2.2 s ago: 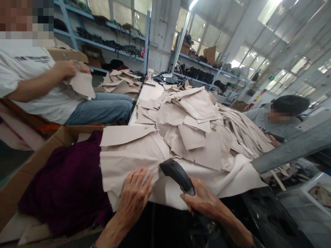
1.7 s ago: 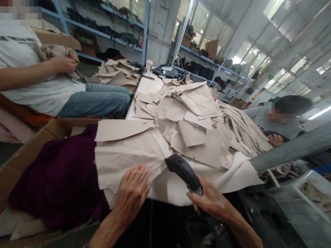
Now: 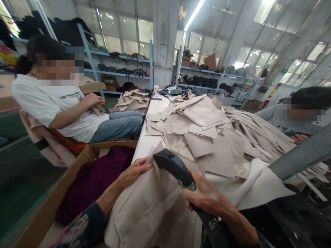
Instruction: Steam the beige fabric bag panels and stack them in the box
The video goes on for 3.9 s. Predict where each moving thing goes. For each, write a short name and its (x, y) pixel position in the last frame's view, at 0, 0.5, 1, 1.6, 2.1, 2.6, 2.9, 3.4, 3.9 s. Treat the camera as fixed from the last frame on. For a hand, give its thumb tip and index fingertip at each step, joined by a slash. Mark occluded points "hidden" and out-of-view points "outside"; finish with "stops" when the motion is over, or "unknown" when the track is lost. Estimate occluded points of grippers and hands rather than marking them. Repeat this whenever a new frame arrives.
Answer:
black handheld steamer tool: (176, 167) (180, 162) (224, 167) (229, 180) (191, 170) (190, 153) (189, 160) (185, 142) (216, 165)
beige bag panel with snap: (153, 203) (158, 199) (142, 151) (155, 158) (156, 159) (159, 158) (158, 158) (158, 160) (154, 157)
left hand: (155, 166)/(160, 160) (149, 164)/(156, 158) (142, 118)/(149, 113) (174, 172)/(175, 171) (165, 152)/(165, 154) (162, 151)/(162, 156) (161, 151)/(162, 157) (166, 157)/(165, 154) (171, 169)/(177, 165)
right hand: (182, 192)/(181, 186) (185, 185)/(186, 181) (229, 191)/(235, 194) (236, 203)/(236, 201) (197, 187)/(197, 183) (191, 167)/(193, 166) (193, 176)/(194, 176) (186, 155)/(188, 157) (219, 186)/(221, 186)

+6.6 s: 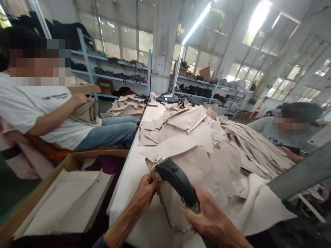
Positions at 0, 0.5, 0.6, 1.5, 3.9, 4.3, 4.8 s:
black handheld steamer tool: (179, 180) (190, 183) (184, 186) (198, 183) (215, 234) (230, 243) (199, 203)
beige bag panel with gold clasp: (173, 176) (174, 187) (172, 190) (169, 188) (148, 132) (154, 169) (152, 169)
left hand: (167, 181)/(168, 179) (159, 183)/(161, 173) (159, 185)/(161, 173) (153, 180)/(153, 167) (145, 125)/(145, 117) (162, 187)/(169, 181) (161, 197)/(165, 187)
right hand: (183, 204)/(183, 198) (194, 216)/(195, 215) (190, 221)/(190, 217) (204, 215)/(206, 211) outside outside (206, 231)/(207, 227)

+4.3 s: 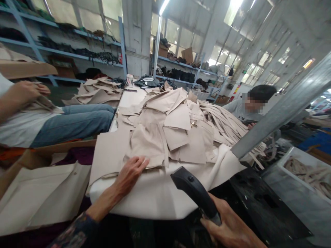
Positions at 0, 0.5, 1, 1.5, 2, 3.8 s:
black handheld steamer tool: (197, 191) (175, 170) (175, 154) (151, 171) (134, 164) (193, 185)
beige bag panel with gold clasp: (133, 150) (132, 150) (127, 151) (133, 147) (131, 147) (147, 161)
left hand: (142, 165)/(150, 159) (142, 173)/(146, 165) (133, 164)/(131, 165) (115, 157)/(109, 163) (115, 161)/(117, 164) (144, 159)/(140, 170)
right hand: (204, 218)/(202, 214) (179, 187)/(180, 185) (177, 173)/(178, 173) (158, 191)/(158, 187) (142, 187)/(141, 181) (199, 217)/(199, 215)

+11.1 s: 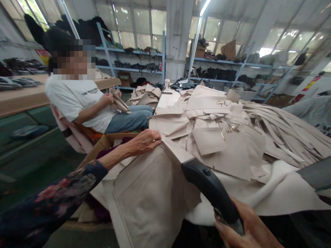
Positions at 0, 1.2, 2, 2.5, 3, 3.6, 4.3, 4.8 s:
black handheld steamer tool: (212, 187) (170, 175) (194, 216) (170, 237) outside (198, 214) (205, 219) (193, 223)
beige bag panel with gold buckle: (150, 196) (150, 220) outside outside outside outside outside outside
left hand: (161, 142)/(160, 146) (154, 160)/(153, 165) (138, 216)/(142, 219) (139, 222)/(144, 215) (138, 221)/(142, 212) (145, 220)/(149, 211) (160, 217)/(157, 218) (153, 197)/(150, 222)
right hand: (217, 221)/(220, 221) (175, 205)/(175, 198) outside outside outside outside outside unknown

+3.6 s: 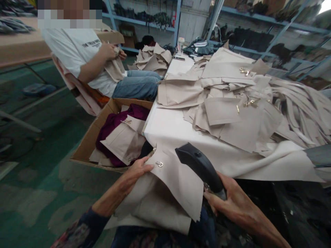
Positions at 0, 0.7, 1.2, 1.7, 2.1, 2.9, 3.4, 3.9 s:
black handheld steamer tool: (202, 167) (206, 172) (195, 172) (183, 173) (207, 167) (260, 157) (231, 161) (205, 145)
beige bag panel with gold buckle: (159, 193) (163, 192) (162, 191) (157, 194) (161, 193) outside (162, 119) (162, 121)
left hand: (155, 165)/(157, 161) (166, 166)/(164, 167) (162, 152)/(158, 168) (161, 156)/(163, 161) (161, 162)/(164, 162) unknown

